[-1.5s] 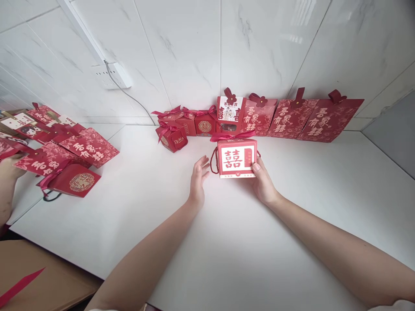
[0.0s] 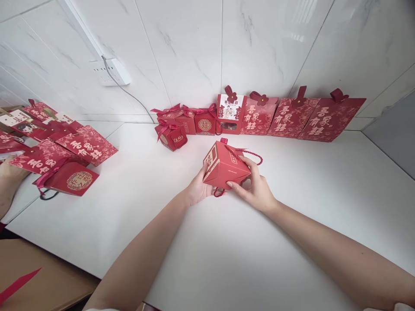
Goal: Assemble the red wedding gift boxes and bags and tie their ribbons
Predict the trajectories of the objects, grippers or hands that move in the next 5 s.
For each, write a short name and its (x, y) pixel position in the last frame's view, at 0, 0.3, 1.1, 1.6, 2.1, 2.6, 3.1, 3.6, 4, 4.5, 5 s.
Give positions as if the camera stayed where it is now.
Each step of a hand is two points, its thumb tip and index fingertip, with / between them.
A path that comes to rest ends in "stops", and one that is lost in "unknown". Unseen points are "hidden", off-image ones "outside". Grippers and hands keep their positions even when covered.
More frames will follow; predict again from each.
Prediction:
red double-happiness gift box with ribbon bow and cord handles: (226, 166) (226, 166) (225, 166) (225, 166) (226, 165) (222, 171) (219, 170) (215, 160) (229, 157) (236, 158) (237, 168)
left hand: (206, 159)/(232, 170) (206, 160)/(231, 172) (207, 159)/(231, 172) (206, 160)/(230, 174) (208, 162)/(231, 174) (207, 164)/(218, 161) unknown
right hand: (229, 185)/(239, 158) (230, 185)/(239, 157) (236, 178)/(239, 157) (234, 182)/(239, 160) (230, 184)/(240, 161) (234, 191)/(222, 181) (232, 193)/(220, 181) (226, 196)/(225, 166) (246, 163)/(237, 157) (251, 158)/(237, 162) (262, 155)/(233, 156)

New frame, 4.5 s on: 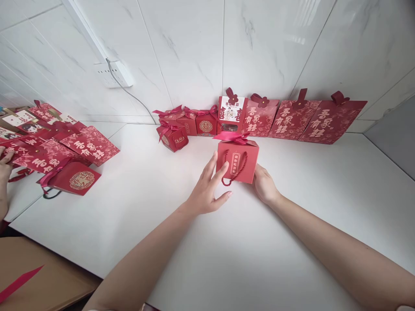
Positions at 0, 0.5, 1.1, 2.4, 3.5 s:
red double-happiness gift box with ribbon bow and cord handles: (237, 160) (239, 170) (239, 167) (230, 169) (222, 166)
left hand: (232, 194)/(229, 163) (234, 196)/(231, 168) (232, 192)/(237, 174) (216, 180)/(214, 169) (202, 171)/(197, 158)
right hand: (252, 160)/(238, 163) (263, 157)/(234, 158) (250, 162)/(237, 161) (255, 159)/(243, 164) (248, 161)/(252, 167)

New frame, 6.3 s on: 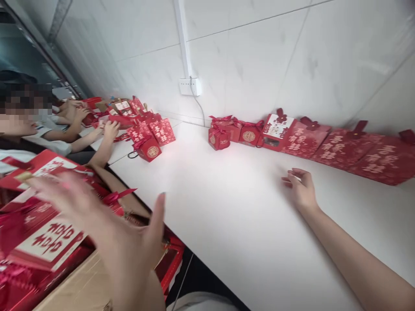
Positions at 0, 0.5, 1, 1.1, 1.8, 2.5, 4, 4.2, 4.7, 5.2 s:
red floral gift bag with loop tab: (388, 161) (388, 161) (387, 154) (387, 154) (262, 181) (260, 181) (250, 177) (250, 177) (252, 180) (253, 183)
right hand: (288, 174)/(294, 171) (296, 165)/(297, 163) (384, 140)/(401, 130) (387, 142)/(402, 136) (264, 164)/(263, 170) (266, 170)/(264, 171) (258, 164)/(256, 165) (256, 164)/(257, 166) (258, 168)/(259, 169) (259, 172)/(261, 174)

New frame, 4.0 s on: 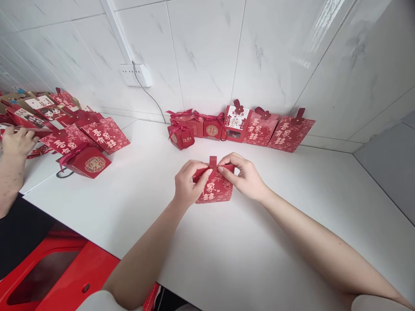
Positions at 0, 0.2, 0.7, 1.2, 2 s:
left hand: (209, 171)/(209, 170) (210, 171)/(210, 170) (211, 173)/(210, 178) (213, 177)/(214, 180) (208, 169)/(206, 174)
right hand: (220, 168)/(219, 169) (219, 170)/(220, 170) (221, 173)/(222, 174) (222, 178)/(225, 180) (222, 173)/(223, 172)

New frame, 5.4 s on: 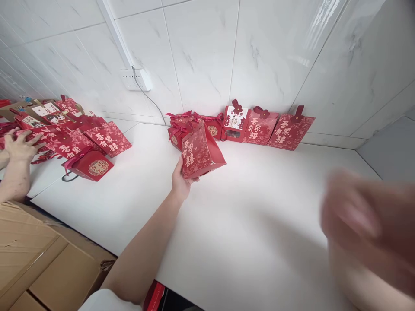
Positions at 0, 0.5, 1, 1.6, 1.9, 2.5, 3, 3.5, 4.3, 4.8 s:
red floral gift bag with loop tab: (201, 152) (205, 158) (204, 159) (212, 161) (219, 164) (219, 167) (218, 169) (217, 156) (212, 156) (213, 158)
left hand: (182, 157)/(192, 158) (191, 159)/(194, 166) (188, 161)/(196, 167) (207, 171)/(213, 162) (214, 177)/(202, 153) (219, 185)/(197, 152) (219, 182)/(206, 159) (223, 180)/(190, 155) (203, 163)/(202, 172) (200, 163)/(202, 173)

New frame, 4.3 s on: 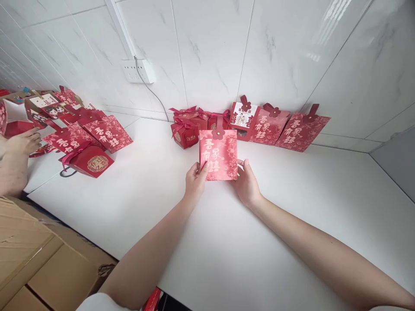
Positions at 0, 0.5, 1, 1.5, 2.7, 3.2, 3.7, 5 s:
red floral gift bag with loop tab: (219, 155) (221, 158) (222, 160) (221, 160) (228, 161) (228, 164) (236, 171) (212, 169)
left hand: (210, 163)/(207, 172) (207, 163)/(208, 174) (205, 163)/(211, 170) (206, 164)/(208, 171) (214, 166)/(222, 166) (212, 168)/(224, 171) (242, 200)/(225, 159) (195, 157)/(202, 164)
right hand: (244, 160)/(232, 163) (238, 163)/(232, 170) (239, 163)/(235, 172) (237, 164)/(235, 174) (246, 160)/(242, 168) (242, 160)/(233, 161) (235, 168)/(225, 167) (225, 178)/(223, 181)

